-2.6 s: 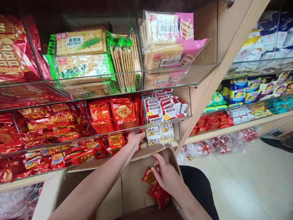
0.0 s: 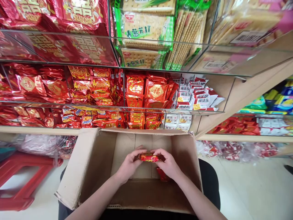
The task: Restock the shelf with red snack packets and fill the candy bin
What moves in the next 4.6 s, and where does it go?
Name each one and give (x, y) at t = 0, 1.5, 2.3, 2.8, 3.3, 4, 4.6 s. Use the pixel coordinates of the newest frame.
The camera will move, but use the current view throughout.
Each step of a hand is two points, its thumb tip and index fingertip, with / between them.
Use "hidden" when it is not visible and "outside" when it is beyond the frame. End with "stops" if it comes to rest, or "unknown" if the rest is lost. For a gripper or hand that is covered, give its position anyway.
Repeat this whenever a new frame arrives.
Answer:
red and gold snack packet: (149, 158) (156, 119) (168, 124) (174, 121) (169, 122) (163, 124) (163, 123)
left hand: (144, 160)/(145, 151) (150, 122)/(153, 117) (162, 120)/(166, 121) (168, 119)/(171, 117) unknown
right hand: (155, 160)/(155, 157) (162, 148)/(161, 156) (153, 155)/(154, 161) (151, 158)/(152, 162) (151, 161)/(151, 163) (152, 163)/(150, 165) (152, 164)/(150, 165)

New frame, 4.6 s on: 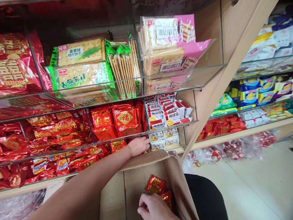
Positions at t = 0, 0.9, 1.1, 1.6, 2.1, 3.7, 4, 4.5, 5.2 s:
red and gold snack packet: (156, 185) (156, 185) (156, 185) (156, 185) (156, 185) (156, 185) (156, 185) (155, 207) (148, 190)
left hand: (146, 146)/(145, 148) (144, 143)/(146, 144) (143, 142)/(144, 142) (146, 146)/(147, 143) (142, 140)/(144, 140) (130, 167)/(133, 162) (131, 167)/(133, 159) (132, 166)/(134, 163) (132, 165)/(134, 163)
right hand: (141, 209)/(139, 211) (144, 218)/(142, 212) (147, 218)/(144, 212) outside/(146, 213) outside/(147, 212) (143, 149)/(147, 151) (140, 152)/(144, 151) (137, 202)/(138, 202) (142, 191)/(145, 189)

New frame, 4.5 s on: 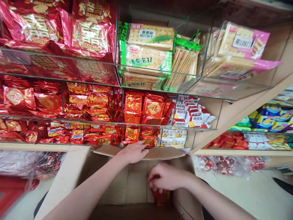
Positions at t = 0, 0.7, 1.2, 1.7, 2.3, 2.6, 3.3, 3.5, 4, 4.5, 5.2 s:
red and gold snack packet: (157, 190) (149, 175) (151, 178) (156, 174) (146, 194) (142, 193) stops
left hand: (149, 150)/(148, 148) (149, 149)/(148, 149) (148, 150)/(145, 153) (141, 147)/(141, 148) (139, 146)/(138, 138) (140, 145)/(138, 139) (140, 146)/(139, 141) stops
right hand: (153, 180)/(152, 180) (151, 173)/(153, 173) (156, 177)/(156, 176) (160, 179)/(161, 177) (153, 197)/(150, 192) (153, 146)/(150, 145) (161, 140)/(161, 133) (161, 140)/(162, 135) (160, 140)/(160, 137) (159, 141)/(158, 138) (160, 144)/(158, 145)

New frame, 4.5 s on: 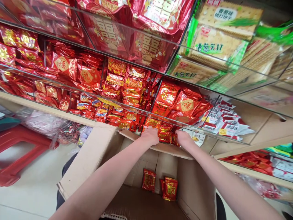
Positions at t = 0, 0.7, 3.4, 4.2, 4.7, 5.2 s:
red and gold snack packet: (170, 188) (170, 188) (170, 188) (167, 188) (185, 149) (178, 136)
right hand: (177, 137)/(176, 135) (178, 141)/(175, 142) unknown

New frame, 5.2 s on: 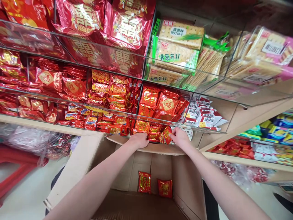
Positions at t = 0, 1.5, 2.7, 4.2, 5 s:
red and gold snack packet: (167, 135) (159, 131) hidden hidden hidden
red and gold snack packet: (165, 188) (165, 188) (161, 190) (166, 135) (165, 136)
right hand: (170, 134)/(172, 135) (160, 134)/(158, 132) (167, 195)/(163, 190) (168, 134)/(167, 130) (167, 137)/(168, 133)

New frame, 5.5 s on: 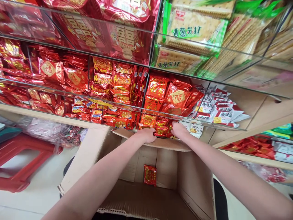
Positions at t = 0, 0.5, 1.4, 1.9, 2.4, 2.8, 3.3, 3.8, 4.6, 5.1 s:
red and gold snack packet: (150, 175) (150, 175) (150, 175) (148, 176) (156, 170) (178, 130) (152, 121) (149, 121) stops
left hand: (157, 138)/(156, 131) (157, 137)/(155, 133) (158, 138)/(155, 135) (157, 138)/(154, 134) (156, 137)/(154, 135) (155, 137)/(151, 134) (155, 137)/(151, 133) (152, 134)/(147, 125) (149, 133)/(146, 123) (148, 132)/(147, 120)
right hand: (173, 130)/(172, 127) (173, 131)/(172, 125) (160, 165)/(161, 166) (152, 178)/(149, 173) (162, 171)/(162, 166) (181, 133)/(182, 131) (157, 123)/(158, 122) (155, 120)/(153, 120) (157, 125)/(156, 123) (165, 132)/(161, 130)

